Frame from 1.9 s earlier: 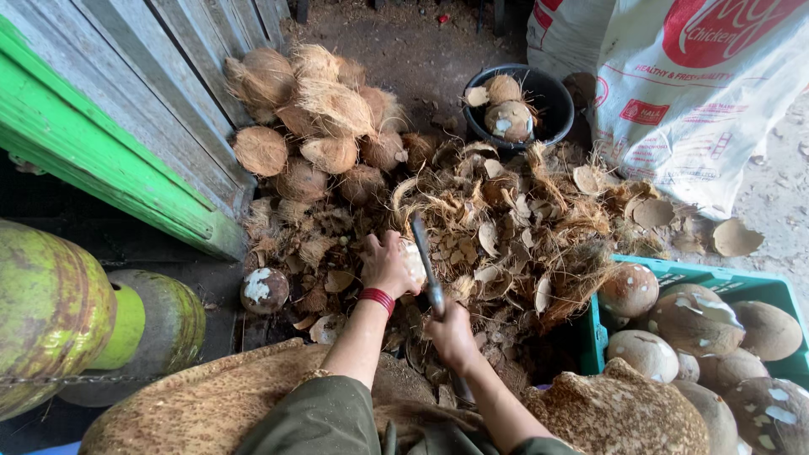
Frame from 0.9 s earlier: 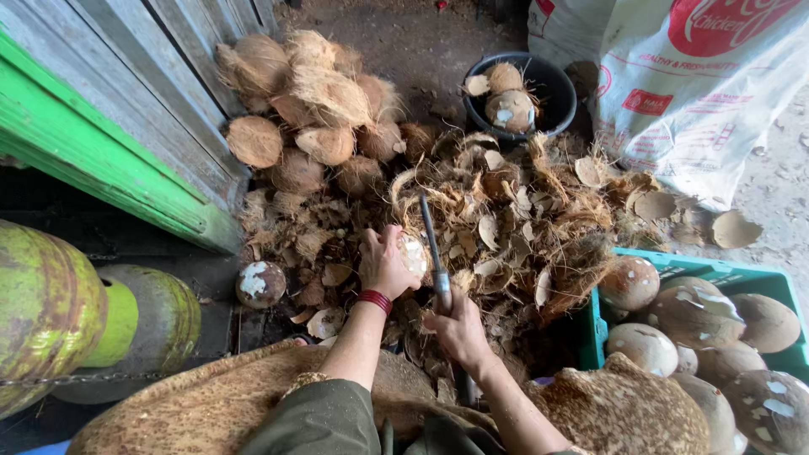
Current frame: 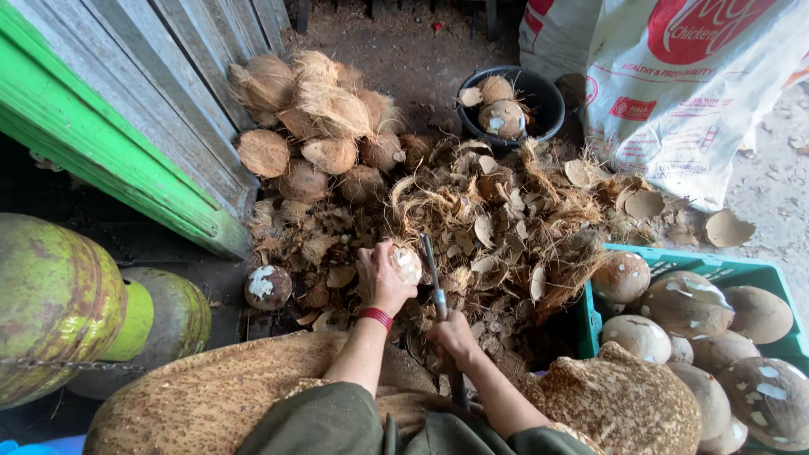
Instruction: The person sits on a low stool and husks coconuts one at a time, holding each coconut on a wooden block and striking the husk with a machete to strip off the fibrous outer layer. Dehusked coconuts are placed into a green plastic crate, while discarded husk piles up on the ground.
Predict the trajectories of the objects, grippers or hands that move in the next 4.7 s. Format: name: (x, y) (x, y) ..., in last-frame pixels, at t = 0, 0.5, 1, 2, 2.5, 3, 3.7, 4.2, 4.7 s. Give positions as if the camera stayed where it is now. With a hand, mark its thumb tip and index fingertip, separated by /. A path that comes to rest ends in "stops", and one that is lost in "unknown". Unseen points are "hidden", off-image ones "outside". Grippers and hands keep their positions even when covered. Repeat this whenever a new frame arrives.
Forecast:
machete with dark handle: (439, 294) (432, 278) (449, 276) (446, 292) (452, 292) (446, 288) (439, 289) (421, 296) (445, 278)
smooth coconut with white patches: (402, 265) (406, 267) (406, 270) (404, 263) (404, 264) (399, 259) (396, 266) (387, 274) (411, 264)
left hand: (414, 293)/(390, 245) (417, 295)/(403, 242) (417, 299)/(399, 245) (420, 286)/(394, 243) (416, 291)/(396, 240) (412, 284)/(388, 232) (410, 289)/(383, 239) (404, 295)/(378, 248) (420, 284)/(408, 236)
right hand: (429, 331)/(433, 328) (434, 309)/(431, 301) (437, 310)/(440, 302) (440, 325)/(439, 324) (438, 323)/(445, 320) (442, 317)/(441, 312) (429, 322)/(436, 321) (415, 334)/(422, 333) (437, 320)/(448, 314)

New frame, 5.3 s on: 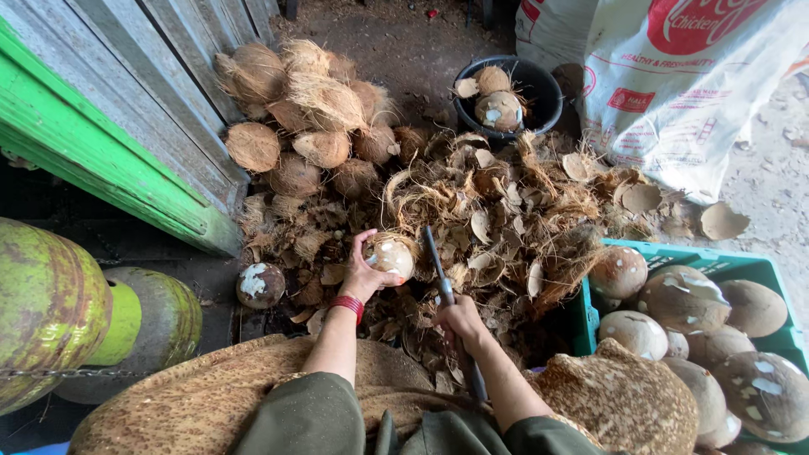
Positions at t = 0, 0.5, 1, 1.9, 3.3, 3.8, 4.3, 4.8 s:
machete with dark handle: (445, 286) (440, 287) (421, 270) (448, 278) (446, 279) (453, 290) (454, 278) (443, 284)
left hand: (408, 280)/(378, 228) (416, 273)/(388, 224) (412, 289)/(393, 242) (407, 283)/(389, 230) (416, 289)/(405, 235) (414, 285)/(393, 231) (412, 282)/(385, 230) (406, 286)/(382, 235)
right hand: (434, 320)/(440, 319) (433, 324)/(440, 318) (434, 295)/(435, 288) (437, 313)/(443, 308) (431, 315)/(444, 312) (431, 320)/(439, 320) (442, 311)/(450, 310) (428, 316)/(433, 314)

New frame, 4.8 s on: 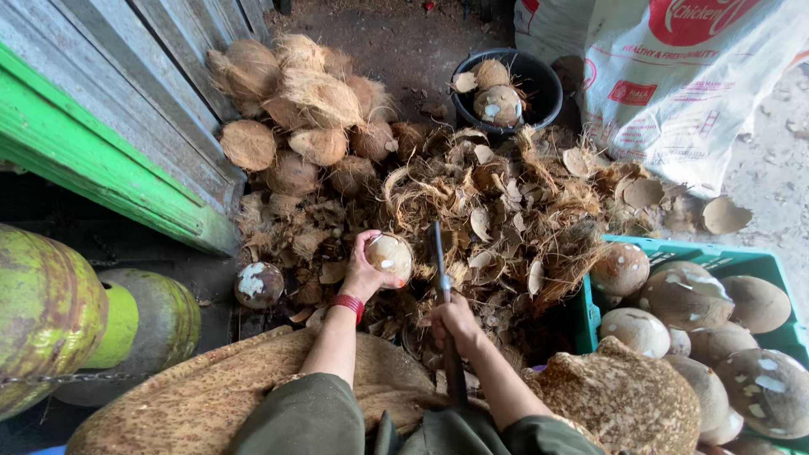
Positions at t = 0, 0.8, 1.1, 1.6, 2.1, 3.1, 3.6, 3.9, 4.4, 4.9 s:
machete with dark handle: (442, 282) (441, 266) (445, 285) (450, 264) (450, 274) (433, 278) (441, 277) (438, 268) (442, 278) (441, 281)
smooth coconut with white patches: (388, 259) (405, 254) (399, 252) stops
left hand: (406, 284)/(380, 233) (414, 282)/(398, 228) (414, 276)/(402, 222) (409, 273)/(395, 218) (413, 283)/(404, 228) (411, 276)/(399, 225) (409, 276)/(399, 222) (413, 270)/(393, 223) (416, 277)/(393, 224) (413, 280)/(393, 225)
right hand: (428, 314)/(433, 312) (427, 307)/(440, 299) (431, 322)/(439, 316) (441, 308)/(451, 302) (442, 315)/(448, 311) (430, 315)/(433, 309) (437, 312)/(439, 308) (430, 308)/(438, 304) (432, 315)/(440, 311) (426, 319)/(441, 318)

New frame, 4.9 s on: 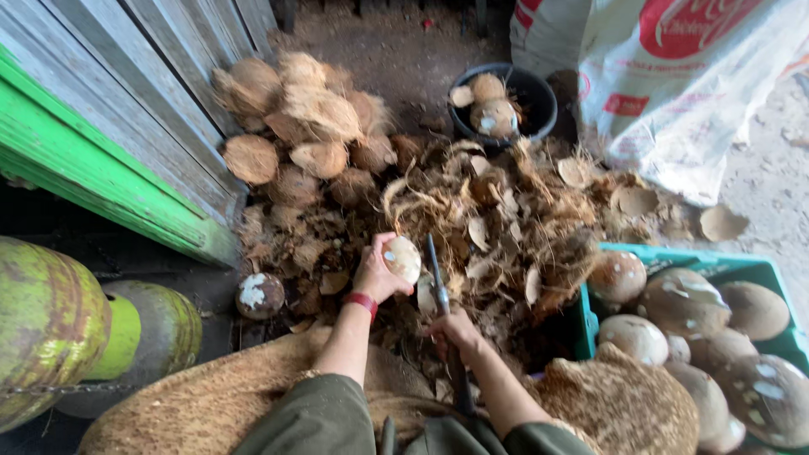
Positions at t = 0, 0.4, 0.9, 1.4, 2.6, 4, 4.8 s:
machete with dark handle: (441, 293) (445, 271) (428, 290) (419, 286) (430, 298) (448, 286) (440, 294)
smooth coconut with white patches: (401, 260) (401, 263) (401, 262) (397, 264) (389, 271) (388, 269) (381, 273)
left hand: (413, 292)/(393, 237) (414, 286)/(389, 239) (413, 286)/(397, 239) (409, 281)/(391, 239) (399, 295)/(386, 248) (398, 295)/(385, 246) (397, 276)/(363, 252)
right hand: (427, 331)/(441, 329) (430, 306)/(432, 293) (423, 331)/(429, 323) (424, 323)/(427, 317) (422, 333)/(424, 330) (438, 322)/(445, 319) (432, 329)/(438, 324)

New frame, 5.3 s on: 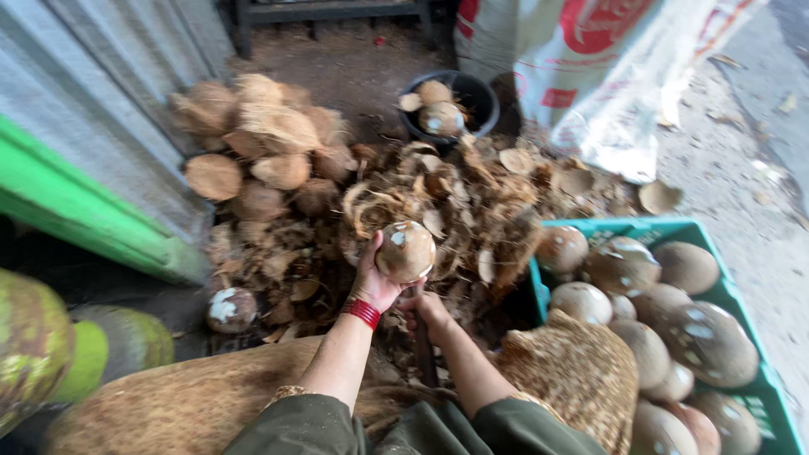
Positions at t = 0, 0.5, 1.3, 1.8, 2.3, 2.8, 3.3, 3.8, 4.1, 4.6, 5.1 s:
machete with dark handle: (421, 316) (408, 284) (414, 284) (418, 276) (409, 275) (420, 277) (416, 280) (428, 276) (432, 272) (426, 251) (431, 264)
smooth coconut with white patches: (406, 252) (577, 279) (629, 298) (629, 298) (592, 278) (375, 227) (359, 247) (317, 223) outside outside outside
left hand: (375, 235)/(403, 232) (588, 264)/(558, 243) (363, 255)/(350, 248) (538, 286)/(543, 252) (613, 302)/(601, 255) (352, 220)/(378, 223) (349, 254)/(364, 238) (278, 222)/(318, 211) outside/(5, 239) outside outside
right hand: (395, 300)/(401, 303) (381, 304)/(392, 305) (395, 309)/(405, 310) (403, 282)/(397, 286) (395, 287)/(393, 291) (403, 295)/(407, 296) (398, 302)/(409, 302) (414, 298)/(420, 295) (419, 292)/(423, 294) (423, 282)/(426, 277) (429, 293)/(433, 289)

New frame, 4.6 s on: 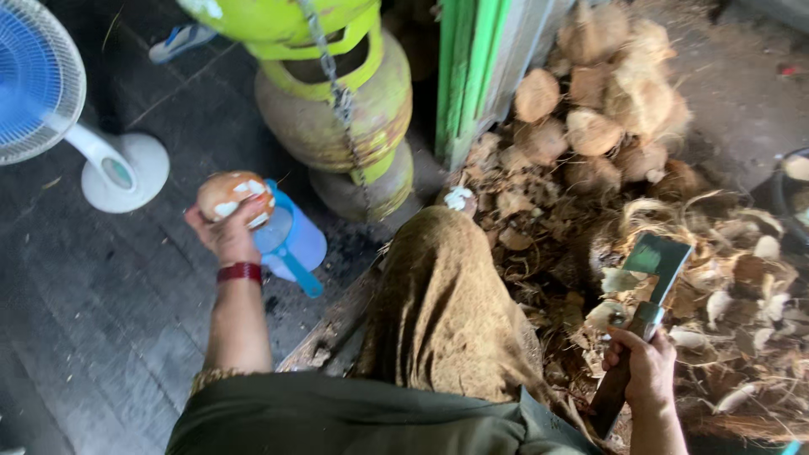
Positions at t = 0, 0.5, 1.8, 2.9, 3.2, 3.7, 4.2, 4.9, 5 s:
machete with dark handle: (648, 313) (635, 326) (566, 313) (753, 317) (622, 310) (607, 326) (579, 313) (686, 315) (716, 320)
smooth coconut with white patches: (235, 201) (259, 205) hidden (282, 209) (282, 209) hidden hidden hidden hidden
hairy light-brown coconut: (638, 99) (638, 99) (605, 107) (574, 267) (579, 263) (580, 265) (567, 259) (558, 258) (557, 259)
left hand: (258, 199)/(203, 193) (291, 199)/(224, 184) (589, 113)/(646, 89) (552, 296)/(572, 236) (562, 296)/(585, 239) (562, 295)/(590, 239) (555, 297)/(575, 231) (560, 288)/(556, 228) (557, 288)/(557, 230)
right hand: (615, 333)/(622, 332) (605, 345)/(612, 345) (561, 341)/(571, 331) (663, 320)/(679, 328) (592, 337)/(597, 333) (575, 338)/(579, 340) (550, 334)/(562, 331) (628, 339)/(649, 340) (634, 330)/(650, 333)

